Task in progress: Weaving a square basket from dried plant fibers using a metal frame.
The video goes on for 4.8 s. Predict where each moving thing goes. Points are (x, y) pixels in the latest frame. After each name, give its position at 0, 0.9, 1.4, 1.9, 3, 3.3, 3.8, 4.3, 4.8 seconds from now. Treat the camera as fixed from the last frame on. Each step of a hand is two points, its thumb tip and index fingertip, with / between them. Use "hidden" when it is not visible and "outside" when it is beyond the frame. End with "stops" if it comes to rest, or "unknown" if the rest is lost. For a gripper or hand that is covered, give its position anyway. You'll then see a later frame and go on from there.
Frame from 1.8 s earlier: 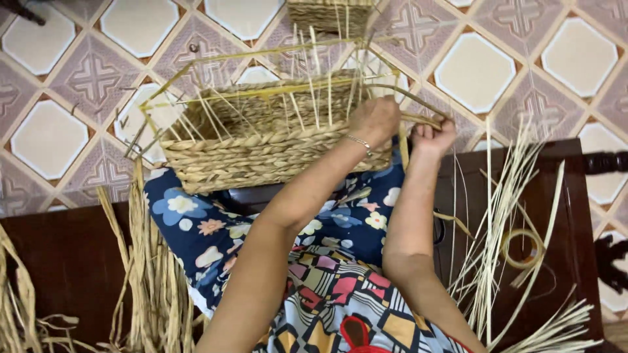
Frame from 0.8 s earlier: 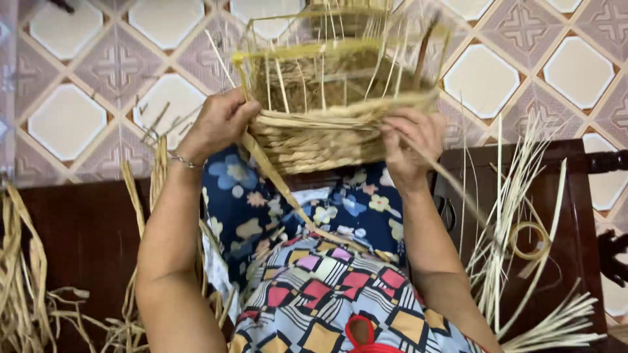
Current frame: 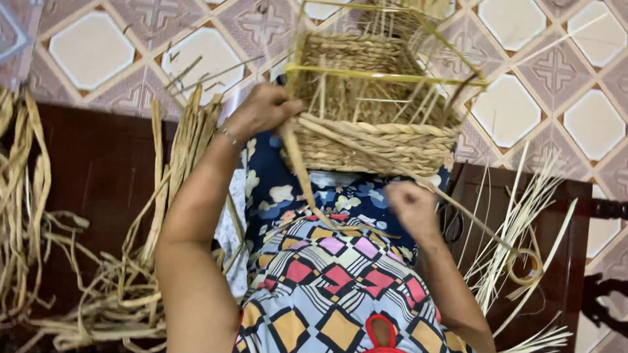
left hand: (300, 103)/(291, 110) (303, 113)/(290, 96) (310, 132)/(316, 120) (312, 127)/(308, 121) (312, 128)/(326, 114) (321, 148)/(328, 127) (317, 134)/(313, 129) (326, 112)/(322, 86) (330, 118)/(338, 108)
right hand: (389, 190)/(389, 193) (357, 131)/(366, 122) (344, 117)/(350, 118) (333, 123)/(352, 116) (346, 136)/(348, 126) (343, 124)/(349, 117) (337, 118)/(358, 118) (349, 133)/(357, 132) (369, 143)/(379, 139)

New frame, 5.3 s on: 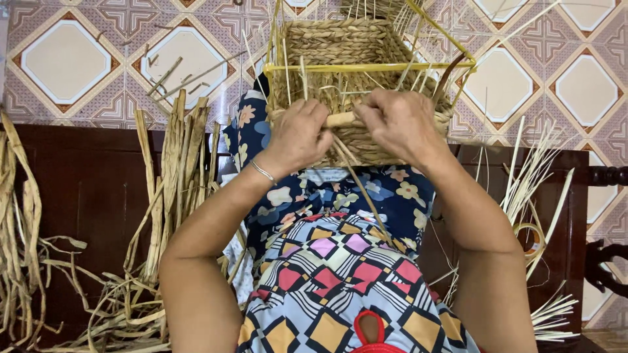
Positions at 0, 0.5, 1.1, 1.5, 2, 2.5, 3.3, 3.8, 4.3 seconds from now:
left hand: (327, 136)/(320, 125) (320, 121)/(319, 119) (325, 109)/(328, 94) (325, 121)/(338, 108) (341, 140)/(352, 114) (345, 136)/(335, 129) (338, 130)/(333, 120) (337, 125)/(339, 110) (342, 108)/(339, 105)
right hand: (359, 110)/(368, 115) (342, 114)/(365, 114) (343, 149)/(365, 139) (359, 139)/(362, 135) (353, 127)/(351, 116) (359, 116)/(375, 127) (363, 112)/(363, 119) (349, 115)/(372, 118) (365, 120)/(381, 123)

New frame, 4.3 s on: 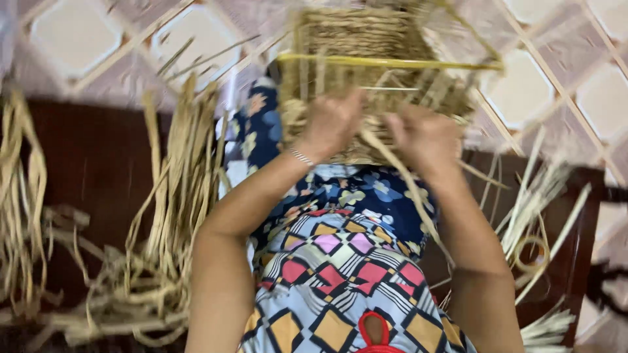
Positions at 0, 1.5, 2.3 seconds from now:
woven fiber basket with yellow metal frame: (371, 88) (355, 96) (413, 117)
flat dried plant fiber strand: hidden (223, 139) (335, 134)
left hand: (360, 104)/(357, 99) (212, 154)/(219, 152) (332, 142)/(337, 127)
right hand: (383, 116)/(398, 121) (289, 153)/(278, 130) (447, 152)/(454, 134)

